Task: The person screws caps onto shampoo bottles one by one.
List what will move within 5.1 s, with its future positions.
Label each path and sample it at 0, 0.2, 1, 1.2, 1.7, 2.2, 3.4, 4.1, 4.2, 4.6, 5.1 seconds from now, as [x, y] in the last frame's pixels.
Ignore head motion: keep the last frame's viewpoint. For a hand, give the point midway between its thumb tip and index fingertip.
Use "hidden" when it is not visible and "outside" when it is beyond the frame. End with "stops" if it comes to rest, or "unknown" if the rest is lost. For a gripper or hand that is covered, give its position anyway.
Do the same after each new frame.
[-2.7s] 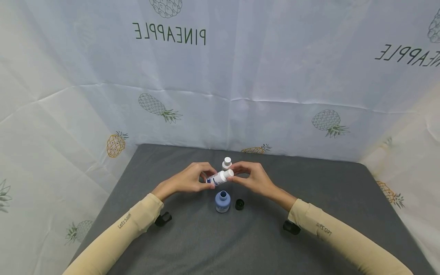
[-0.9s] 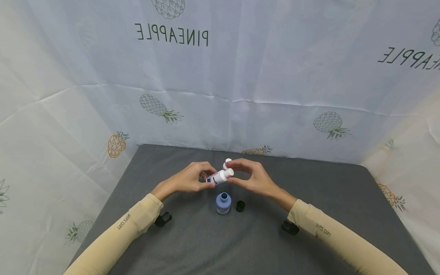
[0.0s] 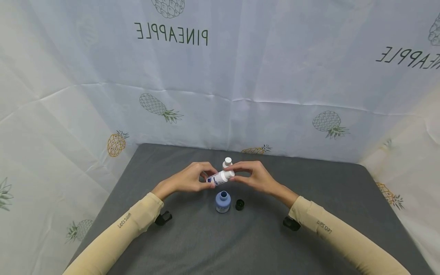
left hand: [216, 183] [216, 183] [218, 183] [219, 183] [221, 184] [223, 186] [219, 187] [218, 203] [218, 204] [222, 205] [221, 206]
right hand: [229, 177] [229, 177] [229, 175] [231, 174] [237, 173] [238, 173] [240, 178] [241, 182] [241, 183] [241, 186] [241, 193]

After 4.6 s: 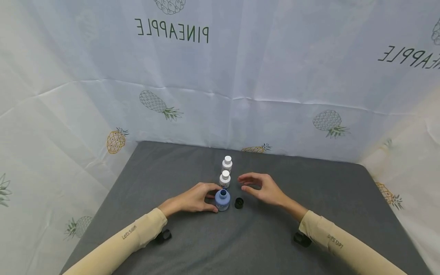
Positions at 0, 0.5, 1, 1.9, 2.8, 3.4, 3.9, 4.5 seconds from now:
blue shampoo bottle: [222, 200] [221, 201] [217, 199] [209, 191] [212, 193] [214, 196] stops
black bottle cap: [239, 202] [239, 202] [239, 202] [239, 202] [240, 190] [235, 192] [235, 192] [231, 189]
left hand: [221, 204] [221, 205] [217, 203] [207, 196] [209, 198] [212, 200] stops
right hand: [240, 185] [241, 191] [239, 199] [236, 206] [238, 195] [232, 198] [230, 196] [229, 193]

